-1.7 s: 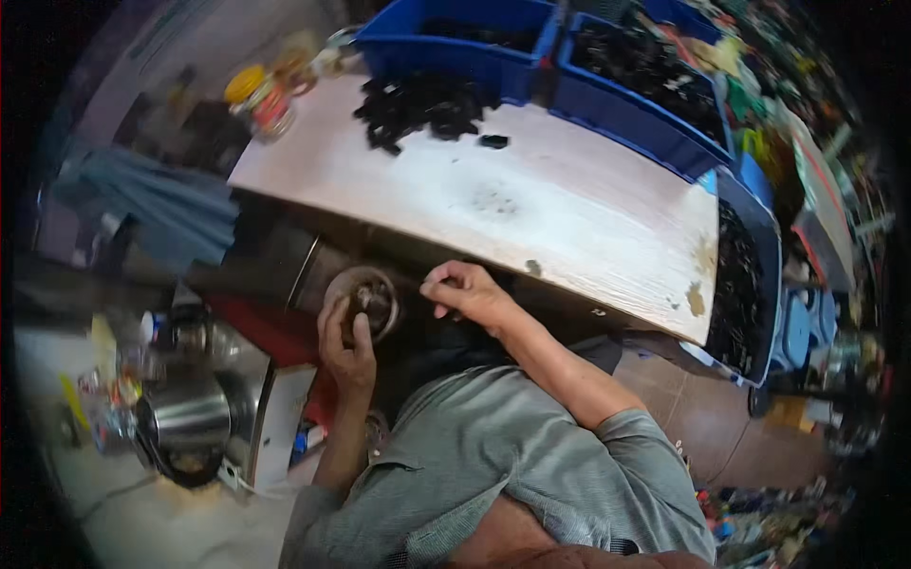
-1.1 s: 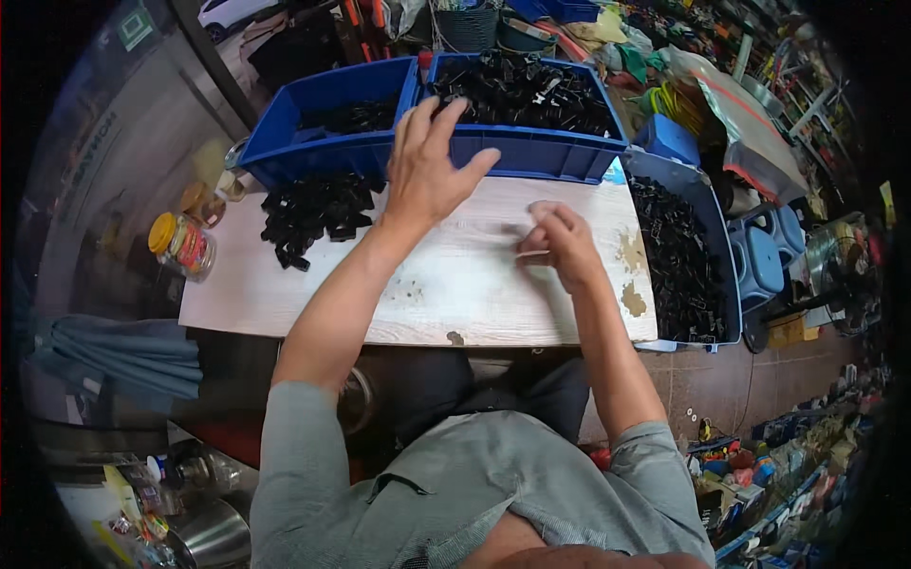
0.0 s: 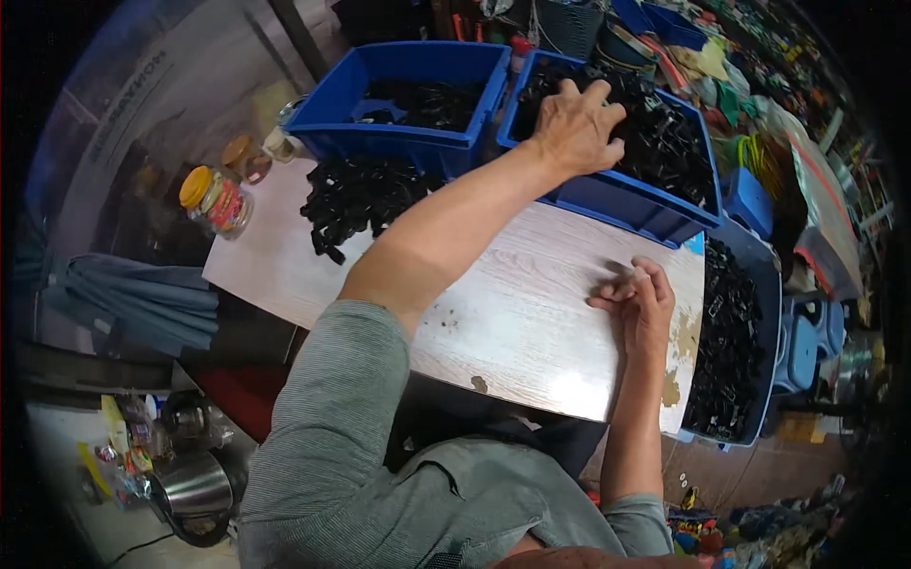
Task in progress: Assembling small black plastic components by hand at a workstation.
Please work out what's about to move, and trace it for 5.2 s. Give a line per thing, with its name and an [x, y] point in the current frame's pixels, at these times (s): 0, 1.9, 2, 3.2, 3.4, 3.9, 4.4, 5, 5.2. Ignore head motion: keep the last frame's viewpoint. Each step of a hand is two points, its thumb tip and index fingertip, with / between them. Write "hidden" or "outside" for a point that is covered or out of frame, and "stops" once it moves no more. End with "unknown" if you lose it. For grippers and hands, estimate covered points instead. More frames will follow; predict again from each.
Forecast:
first handful of black plastic frames: hidden [623, 82] [623, 79] [604, 247] stops
second handful of black plastic frames: hidden hidden hidden hidden hidden hidden [595, 118] [596, 114] [586, 167]
left hand: [619, 142]/[614, 119] [625, 84]/[609, 76] [624, 82]/[609, 75] [578, 262]/[589, 224] [581, 261]/[588, 221] [595, 145]/[593, 96] [596, 131]/[603, 102] [622, 121]/[627, 92] [606, 186]/[614, 165]

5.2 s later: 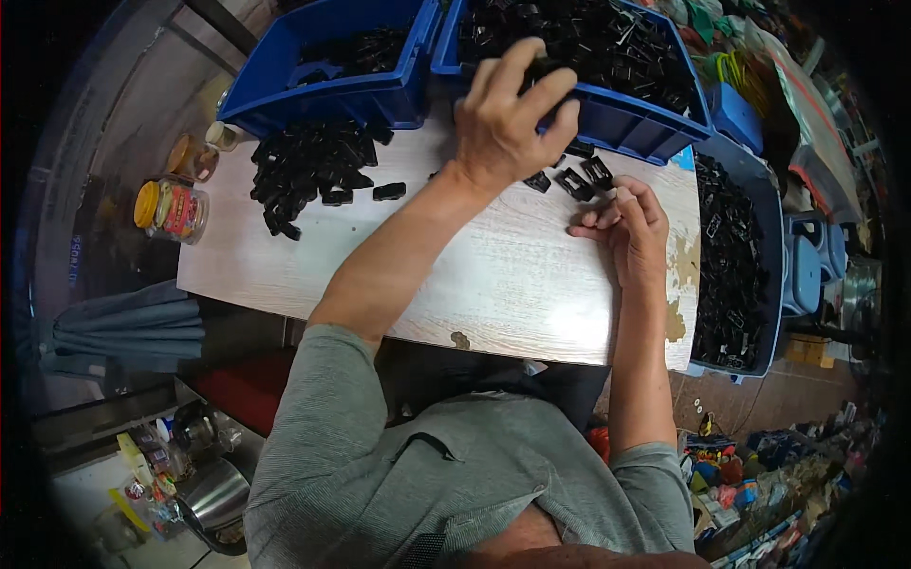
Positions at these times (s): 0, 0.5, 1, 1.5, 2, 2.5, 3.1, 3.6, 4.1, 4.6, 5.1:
second handful of black plastic frames: [541, 83] [550, 160] [543, 160] [543, 160] [543, 160] [543, 160] hidden hidden hidden hidden hidden
third handful of black plastic frames: hidden hidden hidden hidden [591, 53] [595, 47] [546, 82] [546, 155] [527, 175] stops
left hand: [568, 101]/[573, 76] [559, 161]/[565, 143] [516, 184]/[508, 143] [610, 97]/[595, 34] [588, 64]/[589, 31] [594, 51]/[598, 31] [565, 86]/[572, 58] [565, 157]/[565, 131] [644, 77]/[647, 18] [619, 68]/[624, 37] [628, 73]/[636, 46]

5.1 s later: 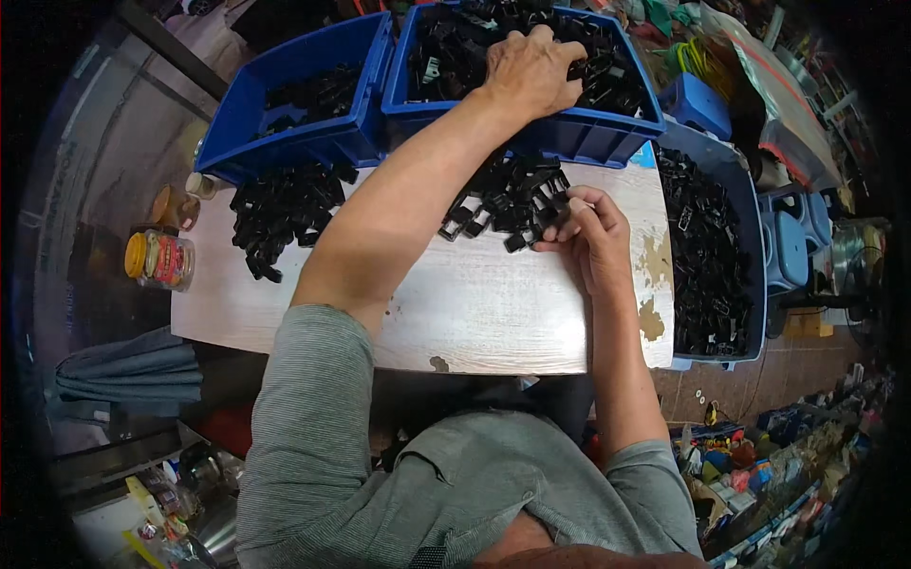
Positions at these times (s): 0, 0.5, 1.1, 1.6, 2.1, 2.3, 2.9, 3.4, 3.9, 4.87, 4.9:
fourth handful of black plastic frames: [572, 70] [572, 61] [508, 124] [519, 185] [502, 193] [502, 193] [502, 193] hidden hidden hidden hidden
black plastic buckle lever: [355, 229] [355, 229] [355, 229] [355, 229] [365, 227] [386, 231] [382, 234] [379, 237] [379, 237] [444, 261] [445, 261]
black plastic buckle frame: hidden hidden hidden hidden hidden hidden hidden [485, 239] [470, 252] [462, 254] [461, 255]
left hand: [574, 80]/[580, 52] [573, 62]/[572, 48] [533, 124]/[529, 102] [539, 196]/[532, 167] [360, 233]/[366, 211] [377, 240]/[380, 219] [421, 236]/[409, 215] [451, 238]/[456, 237] [450, 249]/[463, 255] [436, 256]/[446, 238] [437, 256]/[448, 239]

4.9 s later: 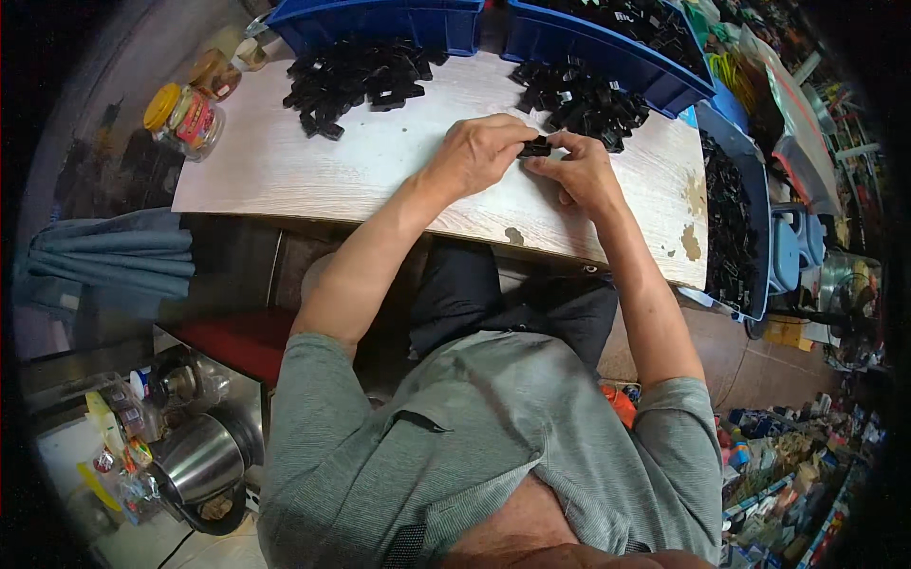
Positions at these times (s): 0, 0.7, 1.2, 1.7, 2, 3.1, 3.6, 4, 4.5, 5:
black plastic buckle lever: [532, 144] [546, 154] [540, 154] [628, 151] hidden hidden hidden hidden hidden hidden
black plastic buckle frame: [538, 149] [550, 155] [543, 152] [628, 149] hidden hidden hidden hidden hidden hidden
black plastic buckle lever: hidden hidden hidden hidden [411, 93] [455, 126] [512, 141] [562, 155] [565, 181] [558, 177]
black plastic buckle frame: hidden hidden hidden hidden hidden [613, 163] [581, 157] [567, 167] [567, 181] [560, 178]
left hand: [520, 142]/[533, 130] [515, 161]/[540, 146] [509, 158]/[533, 146] [401, 102]/[400, 85] [416, 106]/[419, 99] [448, 129]/[446, 112] [501, 149]/[498, 133] [550, 160]/[556, 144] [536, 188]/[558, 175] [524, 185]/[550, 171]
right hand: [527, 165]/[540, 149] [528, 168]/[536, 153] [522, 165]/[535, 146] [629, 150]/[632, 153] [672, 164]/[679, 160] [622, 174]/[629, 176] [587, 171]/[589, 174] [552, 177]/[556, 179] [538, 193]/[544, 177] [537, 186]/[546, 170]

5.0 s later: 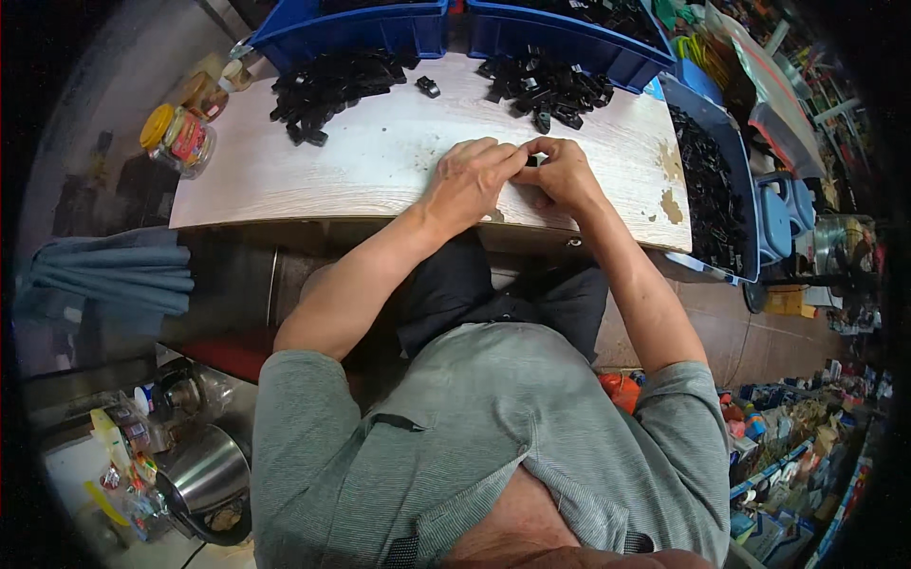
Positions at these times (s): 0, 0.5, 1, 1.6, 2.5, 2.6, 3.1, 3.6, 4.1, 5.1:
black plastic buckle lever: [532, 161] [631, 129] hidden hidden hidden hidden hidden hidden hidden hidden
black plastic buckle frame: [534, 161] [631, 129] hidden hidden hidden hidden hidden hidden hidden hidden
black plastic buckle lever: [427, 87] [427, 87] [427, 87] [427, 87] [427, 87] [427, 87] [427, 87] [437, 98] [517, 142] [556, 131]
black plastic buckle frame: hidden hidden hidden hidden [547, 147] [548, 152] [532, 145] [516, 146] [523, 144] [557, 131]
left hand: [500, 170]/[523, 154] [423, 93]/[436, 87] [451, 114]/[448, 109] [454, 116]/[459, 112] [531, 148]/[538, 124] [532, 150]/[542, 128] [520, 139]/[515, 126] [428, 104]/[431, 90] [506, 144]/[513, 130] [313, 148]/[326, 125]
right hand: [513, 172]/[521, 156] [630, 139]/[634, 139] [578, 128]/[591, 120] [591, 120]/[596, 133] [557, 135]/[553, 157] [553, 137]/[550, 157] [526, 147]/[526, 147] [514, 151]/[521, 148] [513, 155]/[522, 147] [565, 142]/[570, 141]

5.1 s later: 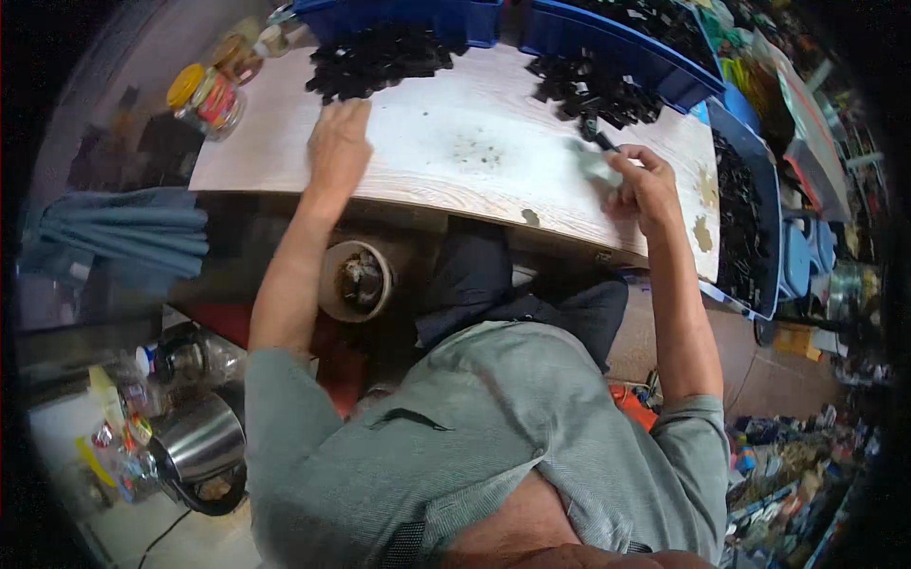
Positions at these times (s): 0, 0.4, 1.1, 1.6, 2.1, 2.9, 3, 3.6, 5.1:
black plastic buckle lever: hidden [445, 121] [534, 130] [586, 152] [582, 157] [584, 161] [582, 159] [574, 160] hidden
black plastic buckle frame: [588, 128] [588, 128] [573, 148] [588, 152] [582, 156] [587, 158] [584, 158] [576, 162] hidden
left hand: [352, 121]/[367, 99] [425, 130]/[437, 113] [523, 139]/[528, 117] [571, 149]/[589, 140] [567, 157]/[587, 145] [556, 163]/[582, 147] [553, 161]/[581, 146] [544, 167]/[568, 154] [388, 118]/[382, 103]
right hand: [611, 153]/[615, 153] [647, 141]/[648, 152] [587, 158]/[597, 155] [575, 165]/[581, 154] [575, 168]/[580, 158] [568, 172]/[574, 158] [566, 170]/[573, 156] [561, 173]/[568, 155] [647, 105]/[660, 99]

